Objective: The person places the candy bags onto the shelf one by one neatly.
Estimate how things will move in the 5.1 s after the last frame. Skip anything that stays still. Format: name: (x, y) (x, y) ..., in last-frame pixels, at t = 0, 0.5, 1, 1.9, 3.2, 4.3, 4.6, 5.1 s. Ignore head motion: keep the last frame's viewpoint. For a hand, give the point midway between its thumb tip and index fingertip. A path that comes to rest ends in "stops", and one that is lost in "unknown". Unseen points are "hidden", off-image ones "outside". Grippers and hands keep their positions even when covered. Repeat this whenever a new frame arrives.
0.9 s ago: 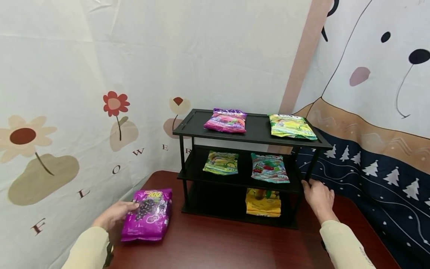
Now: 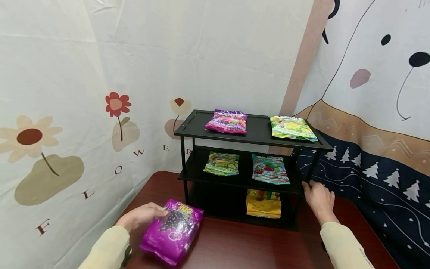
large purple grape candy bag: (173, 230) (198, 223) (212, 214) (213, 214) (216, 208) (218, 200) stops
left hand: (160, 218) (185, 213) (197, 205) (197, 203) (211, 221) (214, 225) stops

